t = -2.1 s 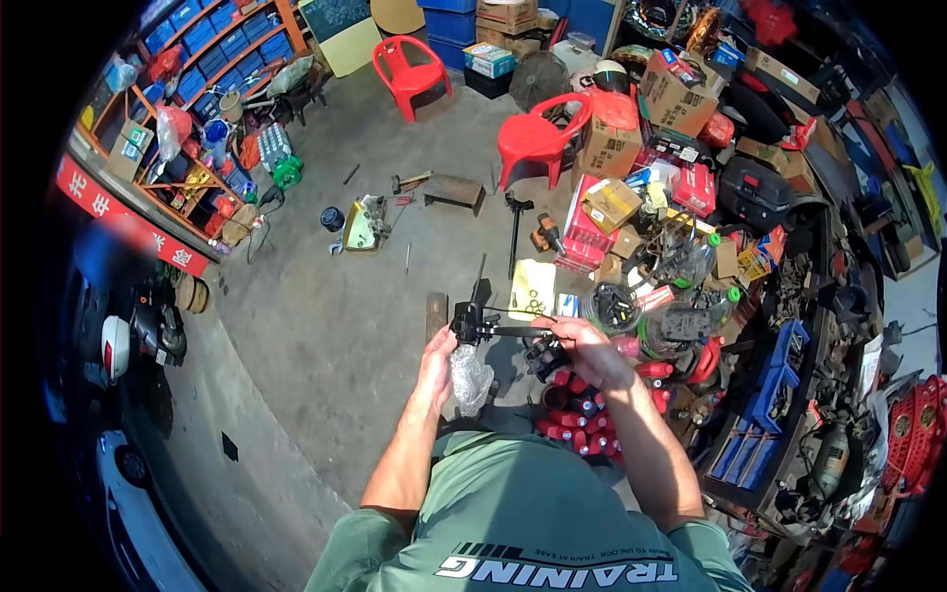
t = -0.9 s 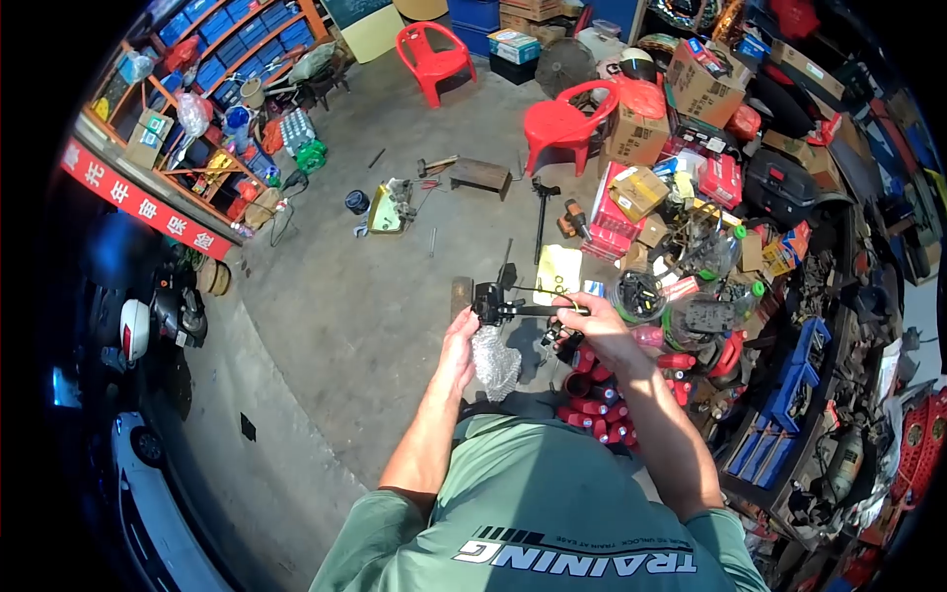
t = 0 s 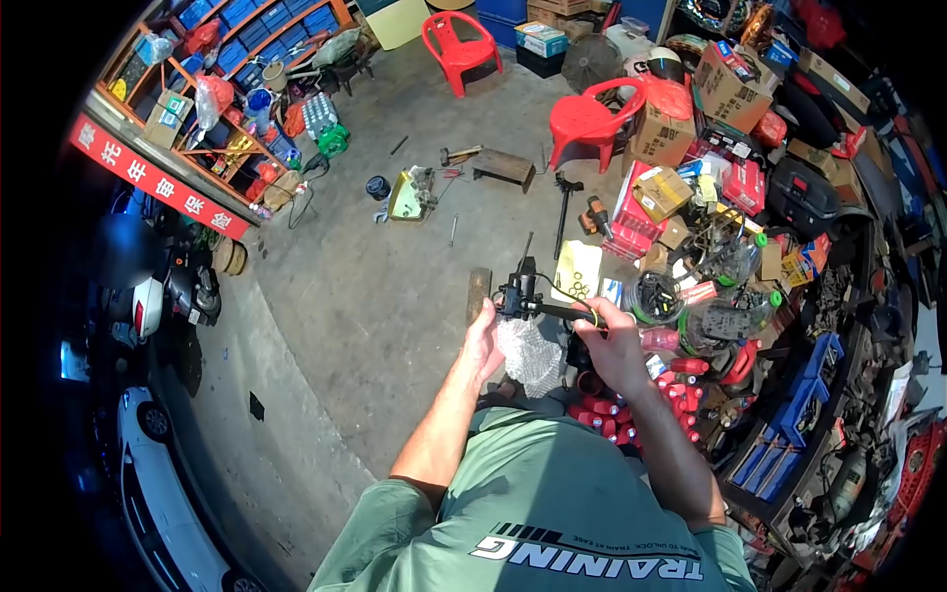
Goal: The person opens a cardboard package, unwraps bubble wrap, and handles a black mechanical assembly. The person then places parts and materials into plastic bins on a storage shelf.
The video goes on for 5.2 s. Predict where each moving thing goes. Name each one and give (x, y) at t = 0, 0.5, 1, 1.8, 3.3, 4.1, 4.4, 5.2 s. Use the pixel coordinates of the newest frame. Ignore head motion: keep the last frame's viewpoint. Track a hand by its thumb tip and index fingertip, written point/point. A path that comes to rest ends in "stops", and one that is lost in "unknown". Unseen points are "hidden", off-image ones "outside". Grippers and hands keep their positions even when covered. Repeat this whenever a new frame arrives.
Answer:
black brake master cylinder with lever: (524, 299) (524, 297) (524, 298) (517, 301) (532, 320) (531, 319) (526, 312) (512, 303)
small black mechanical part with ring clamp: (582, 349) (582, 349) (581, 350) (579, 351) (603, 359) (603, 358) (604, 359) (594, 359)
clear bubble wrap: (531, 355) (532, 350) (531, 349) (523, 354) (510, 356) (510, 356) (521, 356) (522, 350)
left hand: (485, 296)/(519, 296) (488, 299)/(517, 295) (489, 300)/(517, 289) (497, 312)/(512, 291) (523, 335)/(523, 300) (521, 335)/(521, 299) (516, 317)/(518, 294) (504, 300)/(506, 291)
right hand: (579, 324)/(576, 308) (587, 324)/(583, 312) (588, 325)/(583, 312) (587, 327)/(582, 316) (604, 335)/(600, 326) (603, 335)/(600, 323) (601, 331)/(597, 322) (597, 325)/(598, 312)

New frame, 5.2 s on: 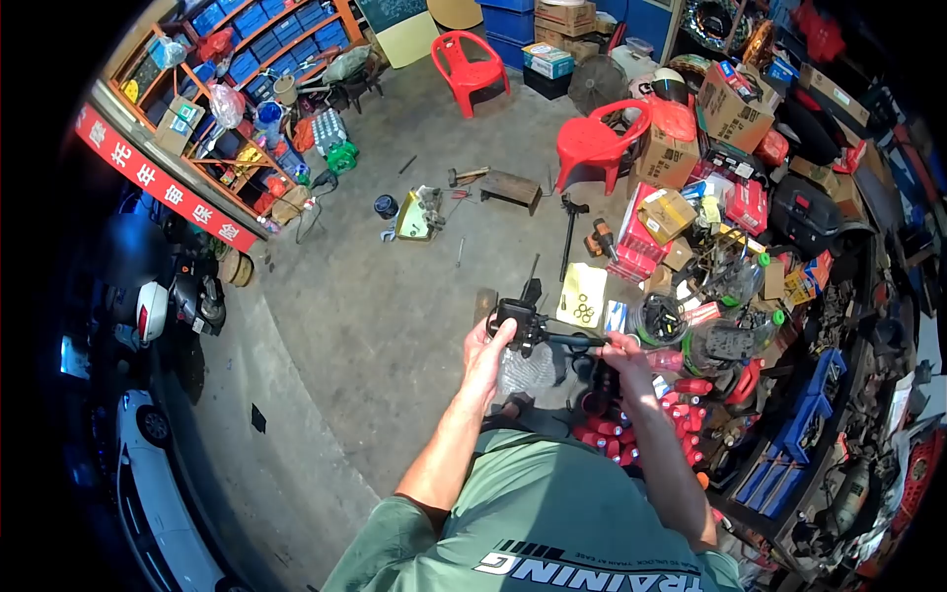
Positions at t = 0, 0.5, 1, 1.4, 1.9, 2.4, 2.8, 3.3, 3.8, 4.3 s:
black brake master cylinder with lever: (522, 326) (538, 318) (544, 320) (534, 315) (530, 320) (540, 335) (544, 337) (545, 336) stops
small black mechanical part with ring clamp: (601, 380) (581, 387) (580, 381) (587, 366) (580, 365) (581, 363) (580, 361) (582, 358) (594, 353) (592, 351)
clear bubble wrap: (531, 371) (531, 361) (541, 374) (534, 357) (538, 369) (552, 391) (558, 393) (559, 393) (557, 386) (557, 385)
left hand: (515, 324)/(516, 314) (541, 321)/(527, 316) (548, 325)/(529, 318) (536, 320)/(520, 313) (526, 320)/(520, 318) (531, 331)/(535, 331) (532, 330)/(541, 332) (532, 329)/(544, 331) (538, 332)/(544, 333) (543, 333)/(546, 333)
right hand: (604, 348)/(606, 335) (578, 354)/(568, 346) (578, 351)/(564, 353) (604, 353)/(594, 343) (598, 354)/(590, 343) (600, 363)/(593, 340) (589, 366)/(589, 340) (590, 361)/(593, 338) (600, 355)/(604, 332) (603, 353)/(605, 330)

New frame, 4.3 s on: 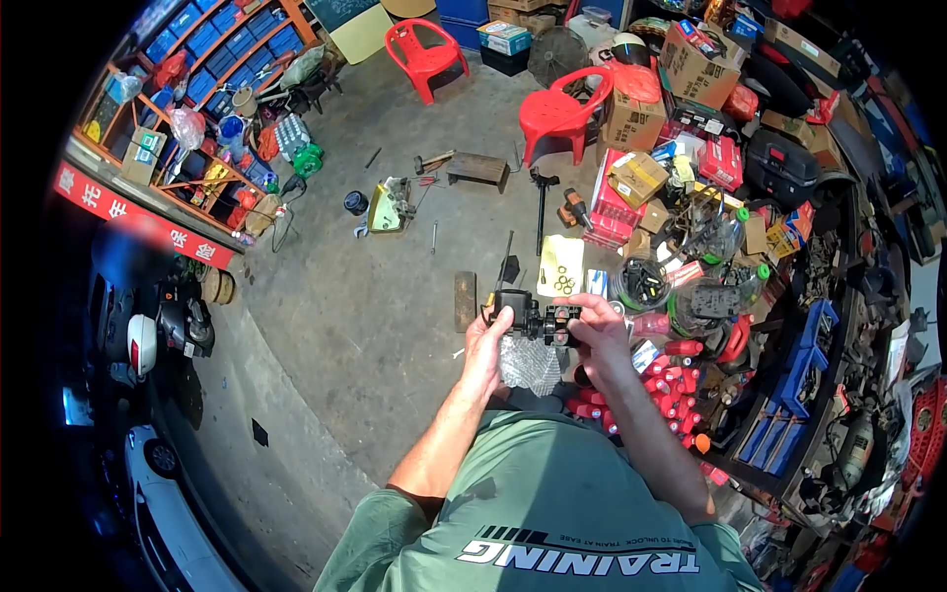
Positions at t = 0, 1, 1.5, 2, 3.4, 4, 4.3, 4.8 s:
black brake master cylinder with lever: (516, 309) (517, 311) (517, 312) (514, 312) (497, 309) (507, 313) (515, 317) (517, 316)
small black mechanical part with ring clamp: (559, 324) (555, 327) (555, 326) (557, 322) (579, 351) (582, 352) (578, 344) (572, 339)
left hand: (509, 311)/(512, 310) (509, 311)/(515, 311) (508, 311)/(514, 312) (506, 313)/(514, 312) (473, 304)/(498, 300) (481, 309)/(505, 308) (503, 319)/(516, 318) (505, 322)/(518, 316)
right hand: (570, 324)/(570, 301) (566, 325)/(565, 306) (566, 323)/(566, 305) (569, 321)/(568, 304) (594, 347)/(579, 332) (588, 325)/(575, 324) (586, 307)/(568, 309) (580, 305)/(566, 305)

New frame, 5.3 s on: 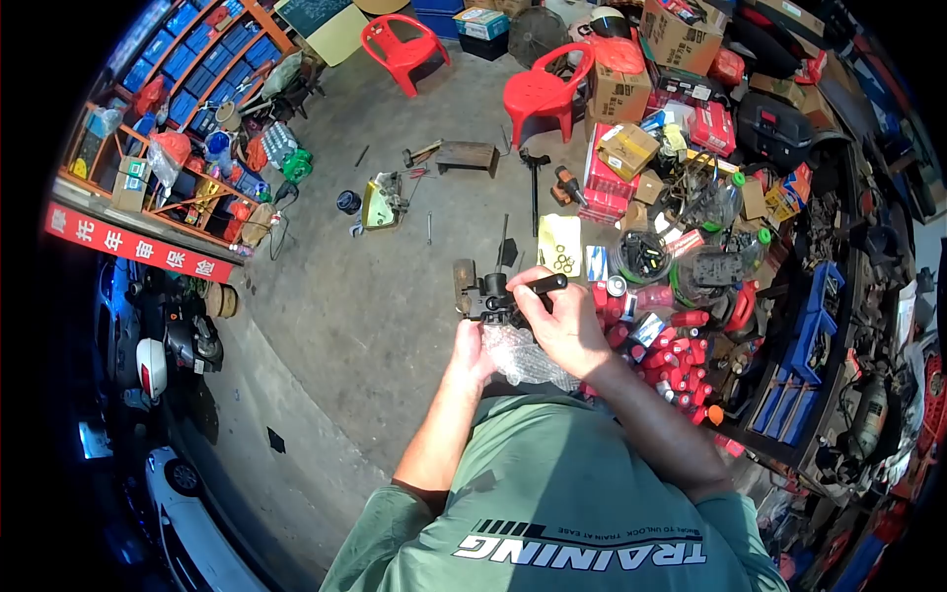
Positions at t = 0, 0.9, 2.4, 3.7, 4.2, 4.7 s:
black brake master cylinder with lever: (497, 299) (490, 299) (576, 358) (489, 294) (356, 256) (344, 163)
small black mechanical part with ring clamp: (539, 312) (535, 325) (609, 384) hidden hidden (378, 158)
clear bubble wrap: (524, 357) (517, 351) hidden (471, 358) (364, 290) (351, 175)
left hand: (485, 302)/(507, 297) (481, 303)/(502, 298) (577, 376)/(581, 345) (484, 335)/(492, 321) (369, 268)/(367, 257) (353, 161)/(351, 159)
right hand: (522, 289)/(515, 289) (525, 291)/(517, 290) (594, 359)/(586, 361) (496, 342)/(494, 348) (374, 264)/(379, 280) (380, 154)/(374, 153)

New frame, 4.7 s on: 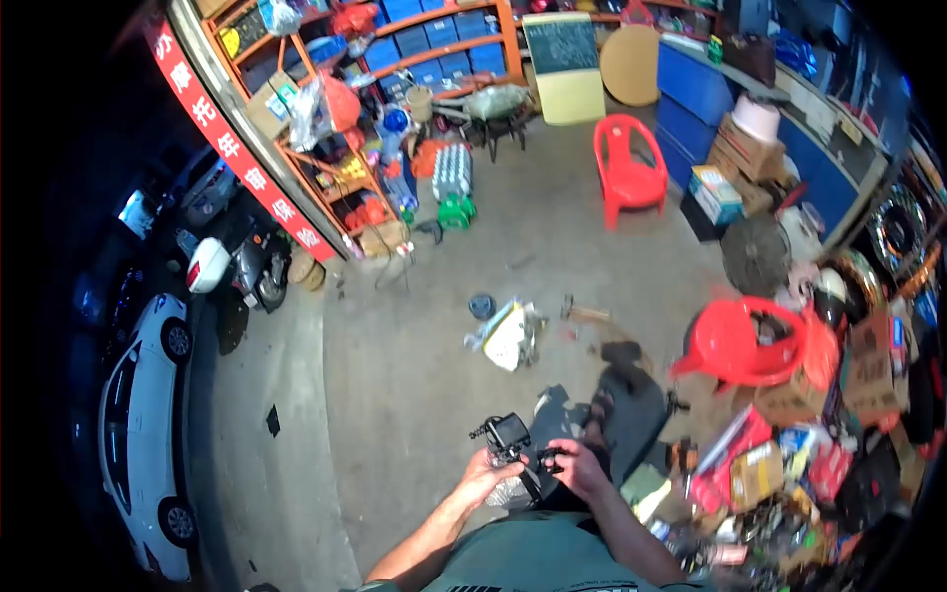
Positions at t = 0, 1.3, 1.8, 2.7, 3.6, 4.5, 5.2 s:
black brake master cylinder with lever: (509, 440) (534, 106) (498, 78) (454, 37) outside outside outside
small black mechanical part with ring clamp: (550, 460) hidden hidden hidden outside hidden hidden
clear bubble wrap: (509, 490) (542, 120) (508, 83) hidden hidden (397, 29) (402, 39)
left hand: (522, 468)/(521, 455) (543, 107)/(544, 110) (506, 76)/(506, 78) (453, 56)/(454, 58) (425, 56)/(425, 58) (398, 24)/(398, 22) (409, 29)/(406, 28)
right hand: (556, 459)/(551, 445) (551, 111)/(551, 117) (520, 78)/(520, 83) (471, 34)/(472, 38) outside outside outside

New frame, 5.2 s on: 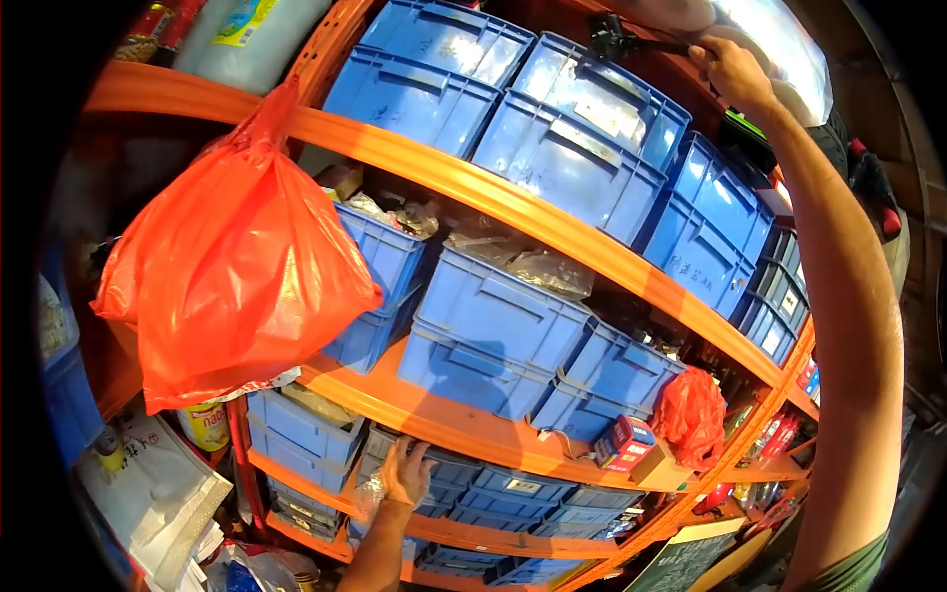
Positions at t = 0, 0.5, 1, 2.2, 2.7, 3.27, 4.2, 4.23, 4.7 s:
black brake master cylinder with lever: (613, 36) (611, 44) (591, 38) (558, 15) (530, 17) hidden hidden hidden hidden
right hand: (686, 46)/(690, 44) (679, 33)/(686, 28) (661, 25)/(668, 20) (628, 15)/(639, 16) (587, 8)/(606, 10) (667, 67)/(677, 91) (686, 82)/(680, 78) (684, 84)/(680, 82) (708, 87)/(694, 74)

